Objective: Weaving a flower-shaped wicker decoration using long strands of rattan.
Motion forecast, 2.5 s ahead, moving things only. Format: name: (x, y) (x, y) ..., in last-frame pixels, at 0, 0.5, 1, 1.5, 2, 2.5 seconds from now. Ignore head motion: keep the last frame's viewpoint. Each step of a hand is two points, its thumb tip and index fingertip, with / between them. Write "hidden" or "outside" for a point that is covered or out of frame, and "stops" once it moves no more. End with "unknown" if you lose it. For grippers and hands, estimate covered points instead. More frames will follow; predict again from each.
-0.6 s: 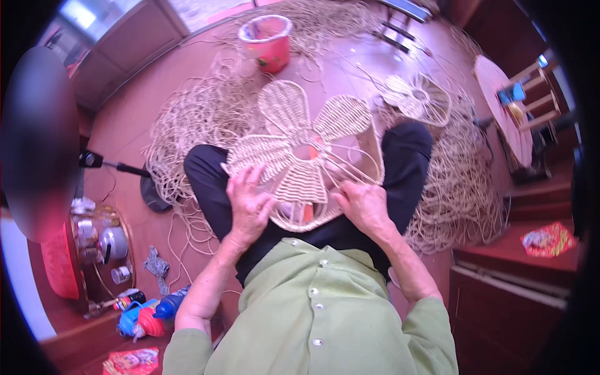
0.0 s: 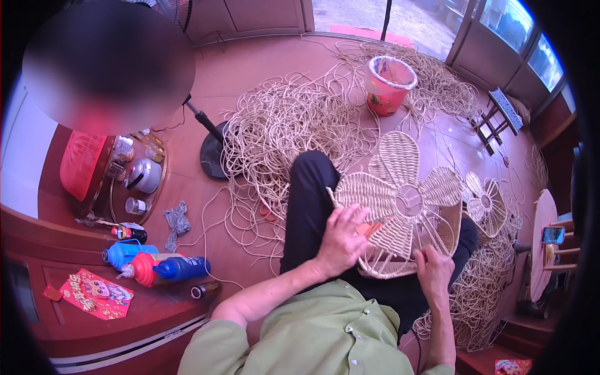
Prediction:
large flower-shaped wicker basket: (405, 206) (409, 216) (412, 221) (410, 225) (410, 216) (410, 216)
long rattan strand: hidden hidden (308, 149) (310, 158) (415, 112) (462, 140)
left hand: (366, 245)/(362, 237) (278, 169)/(279, 163) (310, 149)/(304, 143) (309, 157)/(312, 155) (450, 52)/(464, 31) (344, 130)/(349, 131)
right hand: (415, 253)/(422, 256) (419, 266)/(427, 267) (419, 270)/(426, 269) (414, 277)/(423, 274) (444, 157)/(454, 87) unknown

